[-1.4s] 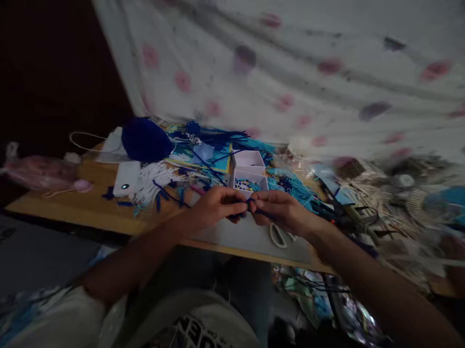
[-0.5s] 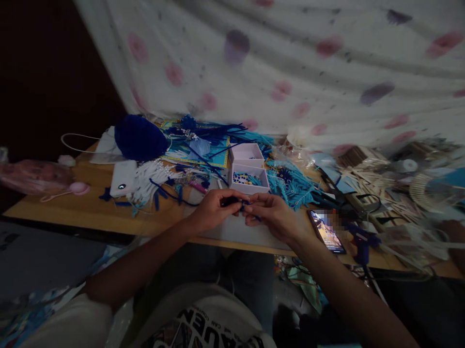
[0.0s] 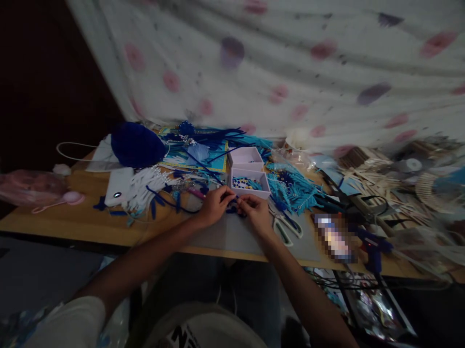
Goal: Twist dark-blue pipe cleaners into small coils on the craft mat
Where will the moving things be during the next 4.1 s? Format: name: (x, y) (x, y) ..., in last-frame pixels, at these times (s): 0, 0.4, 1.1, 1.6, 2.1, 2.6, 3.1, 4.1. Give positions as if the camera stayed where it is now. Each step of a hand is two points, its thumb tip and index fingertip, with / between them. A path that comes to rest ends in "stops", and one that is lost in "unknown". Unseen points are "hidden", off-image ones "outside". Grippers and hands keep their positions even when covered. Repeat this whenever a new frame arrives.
dark-blue coiled pipe cleaner: (235, 204) (236, 196) (234, 197) (239, 204) (242, 206) (239, 203) (239, 206) (240, 215)
left hand: (235, 196)/(234, 196) (237, 201)/(237, 185) (235, 196)/(234, 194) (242, 206)/(239, 203) (241, 207)/(240, 203) (240, 199)/(241, 199) (243, 205)/(239, 209) (244, 211)/(240, 209)
right hand: (236, 198)/(237, 201) (239, 197)/(241, 199) (240, 194)/(239, 196) (244, 216)/(237, 214) (248, 207)/(245, 215) (253, 204)/(246, 207) (243, 214)/(243, 210) (240, 230)/(236, 230)

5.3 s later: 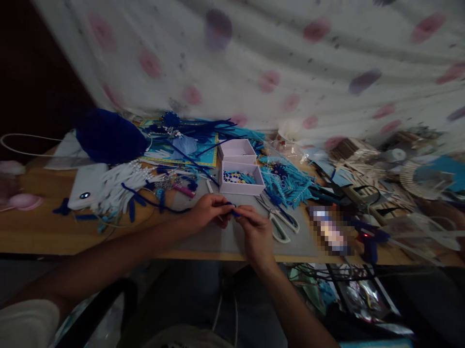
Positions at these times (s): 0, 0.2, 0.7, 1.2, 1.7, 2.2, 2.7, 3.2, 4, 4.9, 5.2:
left hand: (238, 208)/(231, 213) (237, 213)/(228, 219) (237, 217)/(239, 217) (235, 213)/(235, 216) (240, 213)/(235, 216) (239, 215)/(239, 214) (234, 217)/(239, 219) (235, 218)/(240, 220) (238, 210)/(229, 215) (235, 216)/(232, 223) (237, 227)/(227, 231)
right hand: (236, 215)/(233, 211) (238, 216)/(232, 212) (243, 215)/(243, 210) (235, 237)/(227, 236) (242, 232)/(239, 235) (242, 219)/(240, 223) (243, 220)/(244, 217) (244, 218)/(242, 211) (244, 224)/(240, 222) (251, 227)/(242, 235) (256, 234)/(245, 229)

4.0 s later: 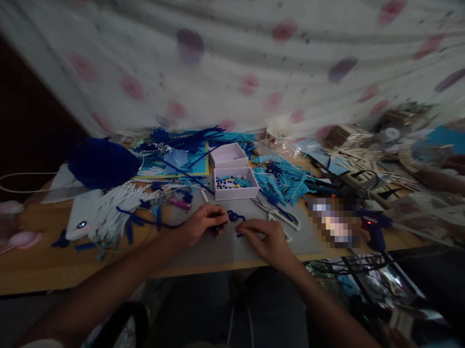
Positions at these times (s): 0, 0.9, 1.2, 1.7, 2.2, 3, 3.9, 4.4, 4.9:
left hand: (231, 218)/(225, 223) (230, 224)/(228, 231) (233, 235)/(225, 240) (230, 228)/(224, 231) (233, 224)/(234, 209) (230, 216)/(229, 215) (229, 215)/(228, 216) (230, 220)/(228, 220) (232, 220)/(229, 223)
right hand: (239, 231)/(236, 229) (245, 233)/(239, 242) (255, 239)/(243, 235) (270, 233)/(257, 228) (237, 226)/(231, 221) (231, 214)/(231, 214) (235, 220)/(231, 216) (238, 221)/(231, 222) (241, 232)/(233, 232)

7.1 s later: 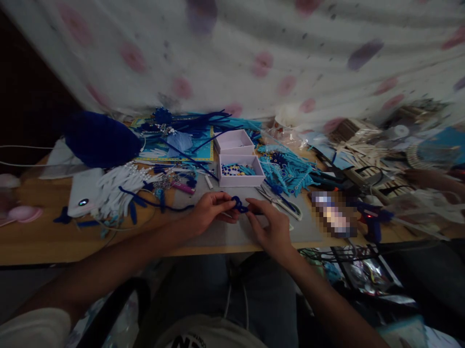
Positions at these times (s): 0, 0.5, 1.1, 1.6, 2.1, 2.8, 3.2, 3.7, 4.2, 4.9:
left hand: (239, 203)/(235, 206) (241, 207)/(235, 210) (239, 202)/(231, 204) (239, 211)/(234, 209) (240, 209)/(238, 210) (235, 207)/(236, 202) (240, 210)/(235, 199) (241, 209)/(238, 206) (240, 214)/(239, 210) (239, 205)/(236, 199)
right hand: (250, 212)/(243, 203) (252, 207)/(247, 209) (237, 234)/(230, 223) (240, 211)/(240, 220) (238, 215)/(232, 221) (242, 206)/(239, 216) (246, 208)/(240, 211) (240, 212)/(237, 213) (245, 214)/(241, 222) (240, 210)/(241, 222)

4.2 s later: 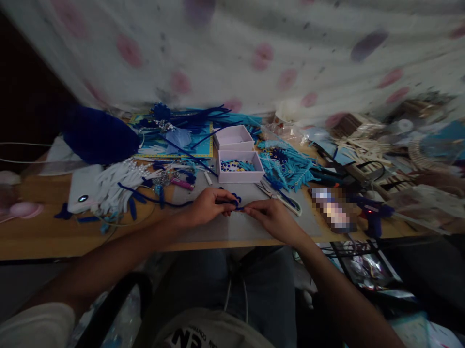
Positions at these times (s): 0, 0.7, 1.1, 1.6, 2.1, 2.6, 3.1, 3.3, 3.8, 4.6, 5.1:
left hand: (239, 210)/(238, 205) (238, 201)/(235, 195) (240, 203)/(234, 196) (242, 212)/(237, 205) (240, 204)/(234, 202) (233, 205)/(237, 206) (238, 200)/(232, 199) (237, 200)/(230, 197) (237, 199)/(230, 186) (239, 202)/(234, 196) (235, 197)/(230, 192)
right hand: (243, 209)/(240, 218) (239, 206)/(240, 218) (241, 208)/(237, 220) (244, 222)/(233, 227) (238, 201)/(240, 215) (237, 205)/(238, 216) (236, 202)/(239, 214) (236, 198)/(240, 210) (240, 194)/(241, 205) (248, 192)/(245, 190) (262, 184)/(253, 184)

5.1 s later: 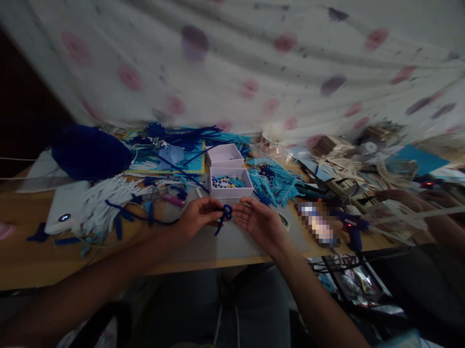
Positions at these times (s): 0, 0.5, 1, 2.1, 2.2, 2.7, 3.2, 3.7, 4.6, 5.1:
left hand: (225, 213)/(221, 208) (230, 222)/(225, 215) (227, 228)/(222, 223) (226, 220)/(224, 220) (227, 220)/(224, 220) (227, 224)/(229, 223) (226, 218)/(225, 211) (222, 208)/(223, 213) (226, 218)/(225, 204) (223, 205)/(222, 208)
right hand: (250, 201)/(243, 201) (231, 216)/(234, 205) (226, 215)/(225, 209) (230, 213)/(231, 205) (231, 213)/(233, 205) (232, 211)/(232, 204) (218, 225)/(225, 222) (228, 216)/(223, 218) (225, 209)/(230, 221) (231, 216)/(230, 220)

